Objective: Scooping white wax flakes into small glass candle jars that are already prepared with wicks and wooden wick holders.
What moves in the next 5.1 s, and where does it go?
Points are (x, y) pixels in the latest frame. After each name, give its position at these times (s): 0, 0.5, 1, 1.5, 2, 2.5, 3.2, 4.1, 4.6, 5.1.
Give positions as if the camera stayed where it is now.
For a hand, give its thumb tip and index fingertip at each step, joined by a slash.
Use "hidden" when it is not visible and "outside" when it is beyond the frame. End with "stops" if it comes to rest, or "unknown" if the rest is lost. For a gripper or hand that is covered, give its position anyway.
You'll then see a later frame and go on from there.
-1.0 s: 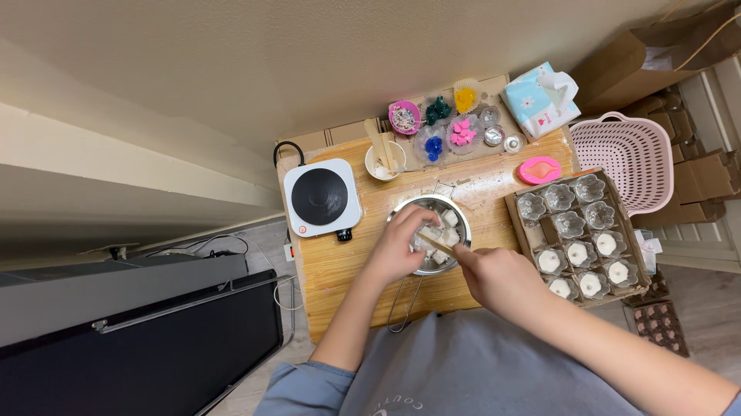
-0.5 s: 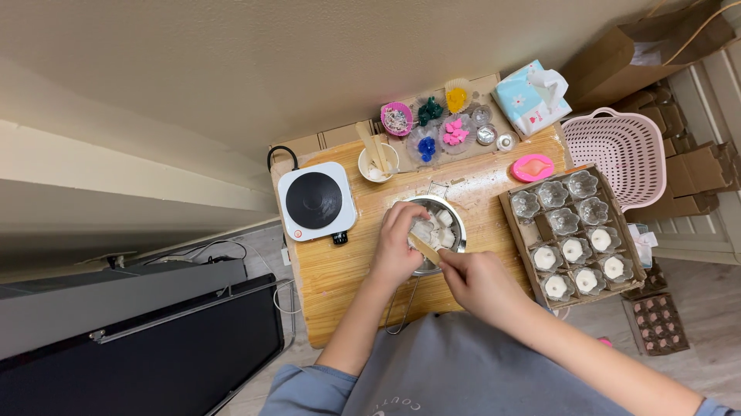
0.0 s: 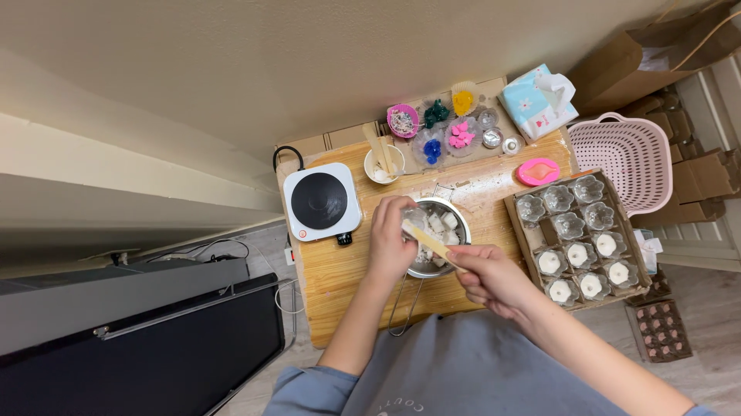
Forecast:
small clear glass candle jar: (413, 222) (395, 227) (414, 238) (418, 243) (424, 242) (406, 228) (414, 239) (414, 237) (415, 243) (416, 248)
flat wooden stick: (431, 243) (445, 254) (447, 239) (436, 237) (448, 243) (448, 251) (431, 237) (439, 231) (435, 237) (429, 240)
left hand: (411, 231)/(410, 205) (398, 235)/(402, 208) (403, 246)/(425, 223) (406, 248)/(435, 229) (405, 250)/(435, 230) (400, 243)/(416, 214) (410, 251)/(428, 223) (406, 254)/(425, 222) (429, 263)/(414, 222) (412, 264)/(426, 236)
right hand: (455, 256)/(444, 255) (471, 268)/(461, 258) (486, 253)/(481, 239) (476, 248)/(450, 232) (476, 249)/(450, 239) (476, 256)/(466, 252) (454, 250)/(452, 237) (473, 239)/(462, 228) (465, 245)/(458, 233) (463, 241)/(455, 235)

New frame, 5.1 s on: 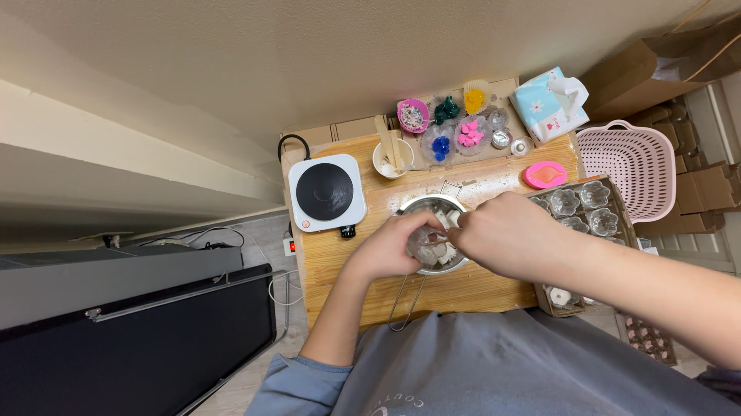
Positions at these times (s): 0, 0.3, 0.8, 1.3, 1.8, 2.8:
small clear glass candle jar: (426, 245) (427, 251) (421, 246) (391, 234) (405, 255) (403, 251)
flat wooden stick: (441, 237) (442, 236) (445, 235) (458, 218) (459, 224) (481, 224)
left hand: (421, 261)/(437, 233) (419, 268)/(442, 238) (417, 264)/(439, 236) (398, 256)/(405, 228) (418, 274)/(412, 245) (419, 270)/(411, 242)
right hand: (475, 239)/(467, 233) (470, 246)/(474, 241) (474, 241)/(473, 232) (493, 225)/(487, 217) (489, 233)/(475, 220) (517, 237)/(499, 219)

